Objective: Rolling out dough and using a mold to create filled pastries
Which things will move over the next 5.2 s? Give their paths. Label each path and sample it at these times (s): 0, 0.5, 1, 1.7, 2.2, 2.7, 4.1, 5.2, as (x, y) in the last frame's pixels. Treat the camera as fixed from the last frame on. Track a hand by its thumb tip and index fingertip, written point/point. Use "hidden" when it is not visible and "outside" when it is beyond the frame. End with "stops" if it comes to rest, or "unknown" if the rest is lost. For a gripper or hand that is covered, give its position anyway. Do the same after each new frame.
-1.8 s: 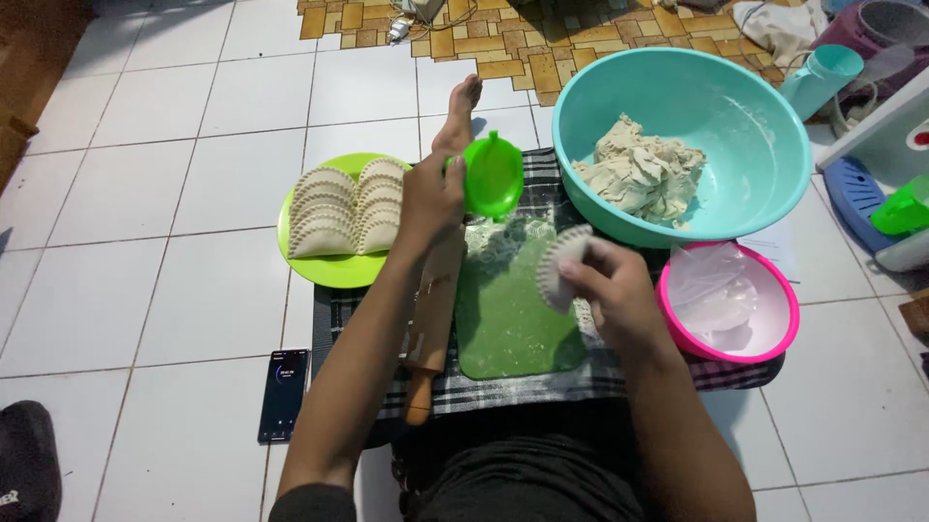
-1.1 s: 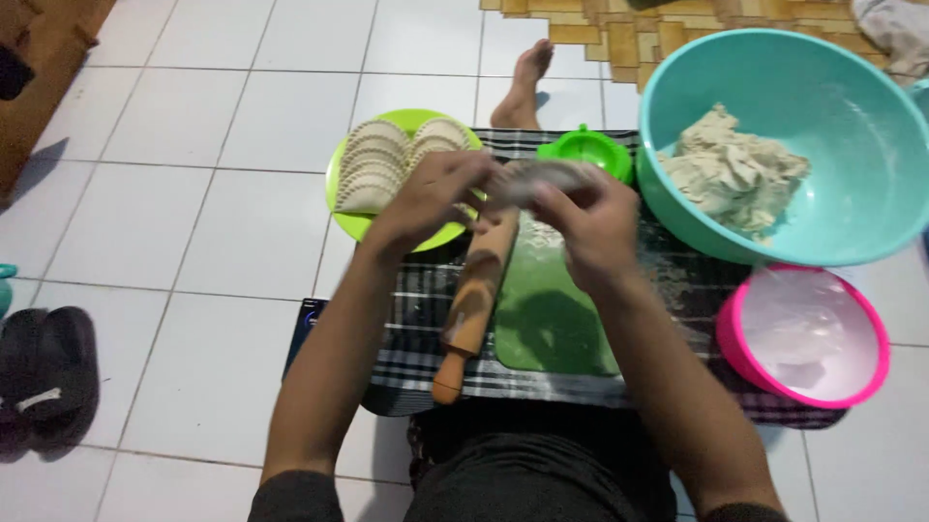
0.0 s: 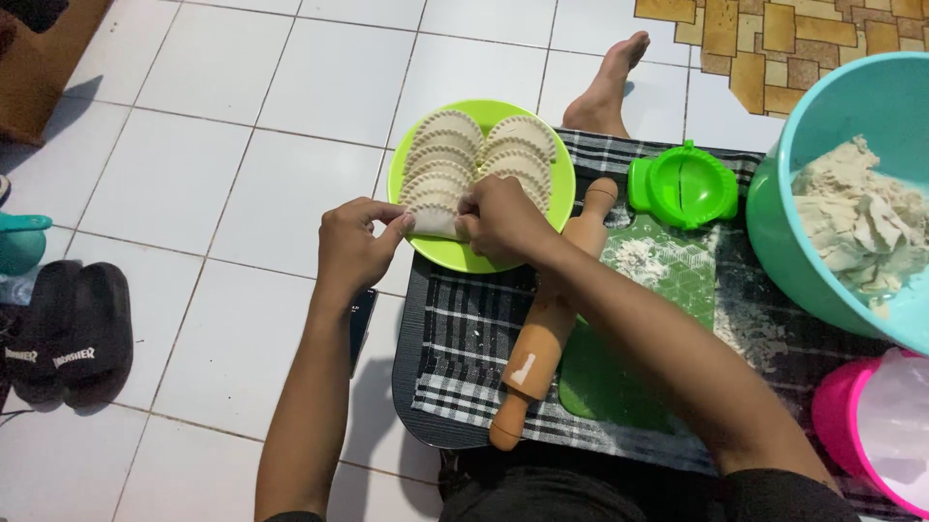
small piece of dough: hidden hidden hidden hidden (847, 159) (845, 146) (897, 153) (868, 164)
left hand: (408, 219)/(406, 214) (475, 177)/(463, 158) (797, 206)/(807, 179) (829, 200)/(818, 171) (840, 197)/(835, 176) (827, 211)/(805, 187) outside outside/(928, 164)
right hand: (458, 222)/(457, 226) (527, 259)/(532, 251) (822, 212)/(806, 193) (818, 188)/(821, 152) (822, 185)/(838, 164) (830, 160)/(834, 149) outside (814, 293)/(823, 288)

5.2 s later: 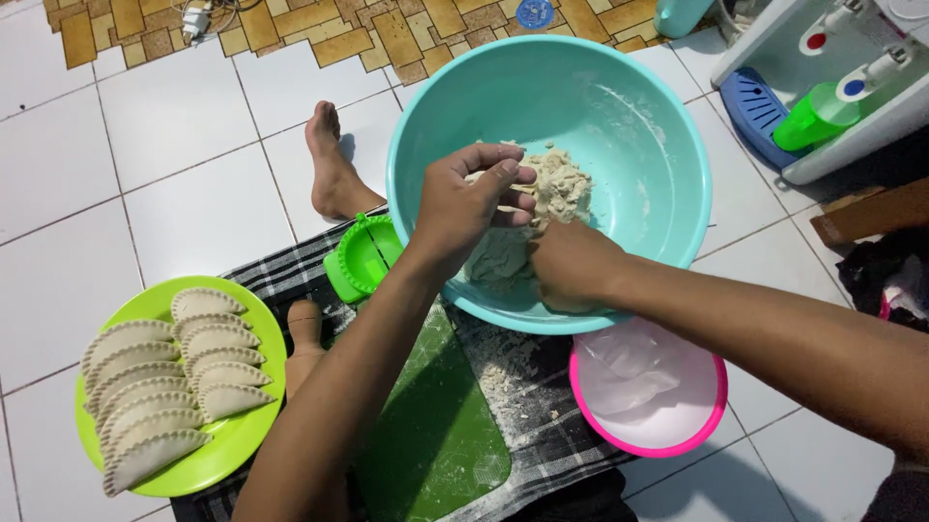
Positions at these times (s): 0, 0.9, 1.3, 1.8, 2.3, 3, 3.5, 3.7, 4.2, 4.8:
small piece of dough: (476, 183) (479, 202) (493, 179) (507, 190) (503, 181) (532, 197) (556, 210) (506, 284) (372, 486) (362, 415)
left hand: (514, 161)/(519, 156) (494, 167)/(522, 142) (473, 116)/(525, 120) (488, 114)/(522, 163) (502, 112)/(524, 129) (457, 137)/(513, 127) (331, 268)/(390, 250) (261, 353)/(307, 333) (307, 477)/(323, 453) (331, 447)/(334, 436)
right hand: (538, 280)/(547, 266) (564, 223)/(551, 219) (483, 204)/(489, 155) (488, 221)/(546, 68) (540, 172)/(560, 88) (534, 158)/(584, 206) (536, 203)/(519, 183) (481, 200)/(519, 221) (340, 510)/(330, 476) (337, 410)/(327, 367)

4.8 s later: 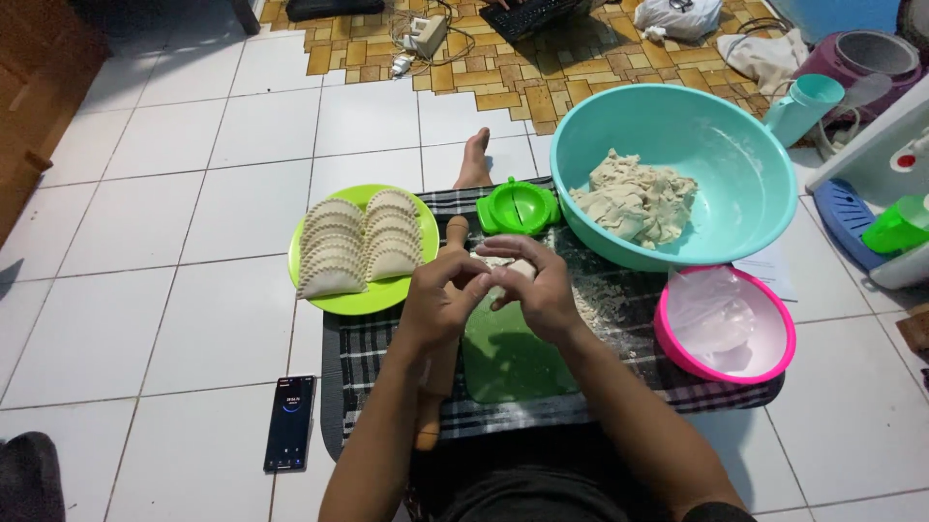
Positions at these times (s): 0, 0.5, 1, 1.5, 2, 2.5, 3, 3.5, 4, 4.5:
small piece of dough: (511, 271) (510, 254) (629, 191) (635, 192) (613, 182) (609, 178) (624, 186) (615, 186) (589, 181) (595, 211)
left hand: (493, 274)/(493, 272) (506, 268)/(510, 237) (645, 204)/(645, 171) (646, 204)/(652, 186) (628, 182)/(626, 168) (619, 176)/(622, 162) (627, 193)/(632, 178) (618, 186)/(620, 167) (603, 187)/(587, 163) (610, 236)/(602, 194)
right hand: (493, 265)/(488, 243) (517, 281)/(512, 225) (644, 200)/(646, 193) (666, 196)/(661, 203) (640, 201)/(659, 194) (646, 169)/(644, 146) (644, 186)/(646, 197) (650, 189)/(655, 191) (643, 162)/(639, 164) (587, 205)/(588, 203)

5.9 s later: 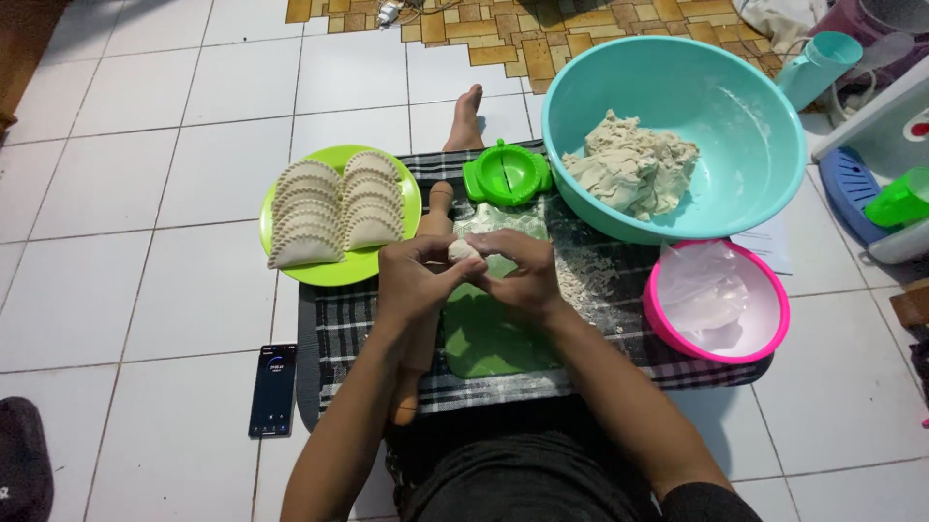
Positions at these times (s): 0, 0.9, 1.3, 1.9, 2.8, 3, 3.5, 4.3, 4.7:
left hand: (480, 262)/(459, 235) (461, 243)/(476, 235) (449, 242)/(454, 234) (475, 279)/(469, 246) (470, 273)/(464, 237) (468, 274)/(465, 245) (465, 260)/(465, 249) (474, 270)/(468, 243) (466, 262)/(459, 232)
right hand: (459, 259)/(467, 246) (472, 260)/(472, 247) (478, 263)/(467, 248) (474, 259)/(475, 274) (481, 257)/(469, 249) (471, 271)/(463, 267) (473, 271)/(467, 265) (478, 278)/(482, 274) (476, 297)/(479, 231)

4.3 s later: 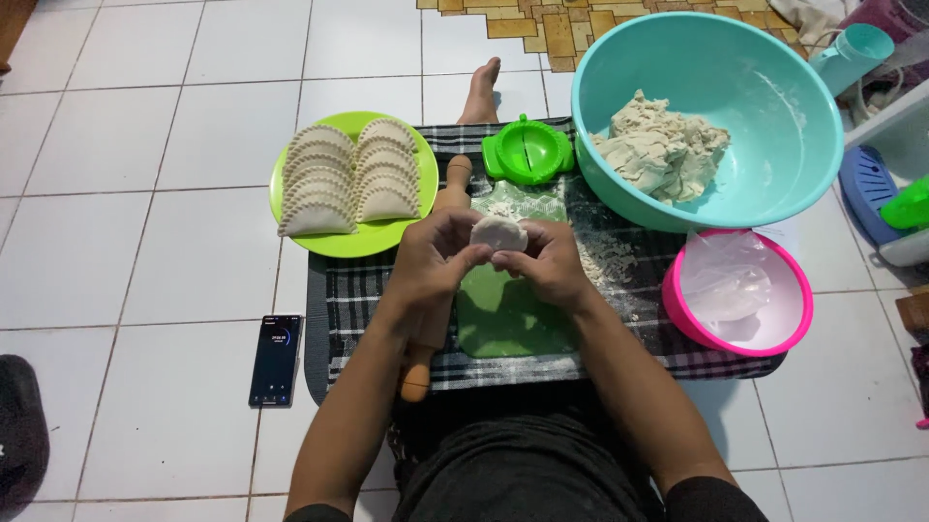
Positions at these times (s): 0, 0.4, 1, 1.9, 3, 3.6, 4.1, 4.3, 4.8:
small piece of dough: (498, 236) (496, 236) (493, 238) (490, 260) (493, 233) (494, 241) (488, 253) (484, 256) (488, 264)
left hand: (492, 248)/(488, 220) (484, 240)/(478, 208) (486, 241)/(482, 215) (476, 237)/(484, 244) (471, 235)/(472, 230) (482, 257)/(485, 202) (485, 247)/(479, 223) (485, 246)/(477, 229) (486, 237)/(484, 222)
right hand: (495, 257)/(499, 254) (493, 277)/(500, 208) (487, 262)/(497, 212) (499, 248)/(502, 254) (486, 248)/(495, 246) (504, 240)/(503, 230) (498, 237)/(494, 234) (492, 248)/(489, 237) (496, 244)/(492, 248)

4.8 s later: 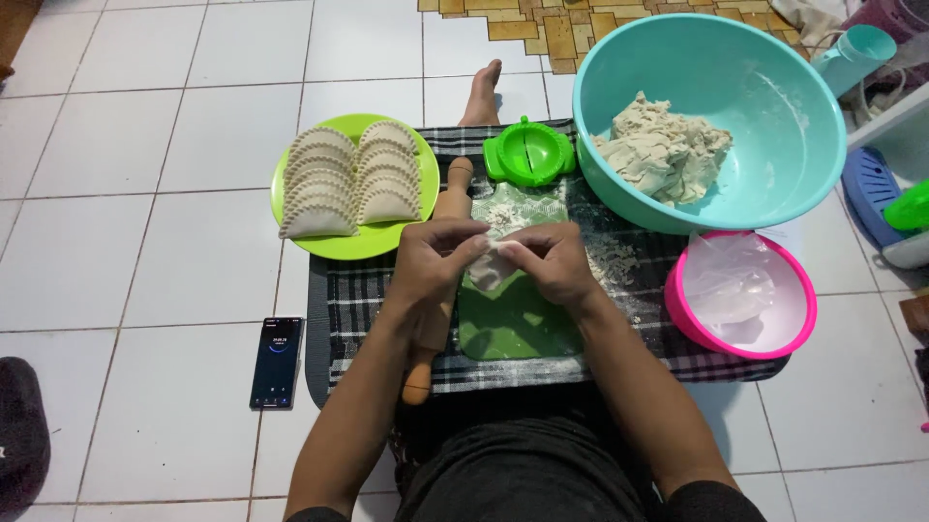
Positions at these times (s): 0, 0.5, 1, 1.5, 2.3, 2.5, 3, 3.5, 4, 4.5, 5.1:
small piece of dough: (491, 264) (497, 264) (500, 268) (500, 254) (504, 240) (501, 240) (496, 244) (496, 236) (496, 242) (501, 232) (480, 221)
left hand: (488, 237)/(487, 222) (491, 242)/(483, 241) (493, 243)/(491, 245) (488, 239)/(483, 235) (481, 236)/(487, 237) (478, 231)/(480, 233) (482, 239)/(481, 226) (493, 245)/(479, 226) (490, 244)/(480, 227) (486, 236)/(482, 225) (472, 226)/(464, 216)
right hand: (499, 244)/(495, 248) (498, 241)/(496, 245) (507, 237)/(501, 248) (511, 223)/(500, 233) (522, 232)/(522, 253) (508, 233)/(504, 241) (522, 235)/(504, 223) (510, 240)/(502, 219) (516, 229)/(505, 225) (503, 232)/(506, 217) (487, 262)/(474, 230)

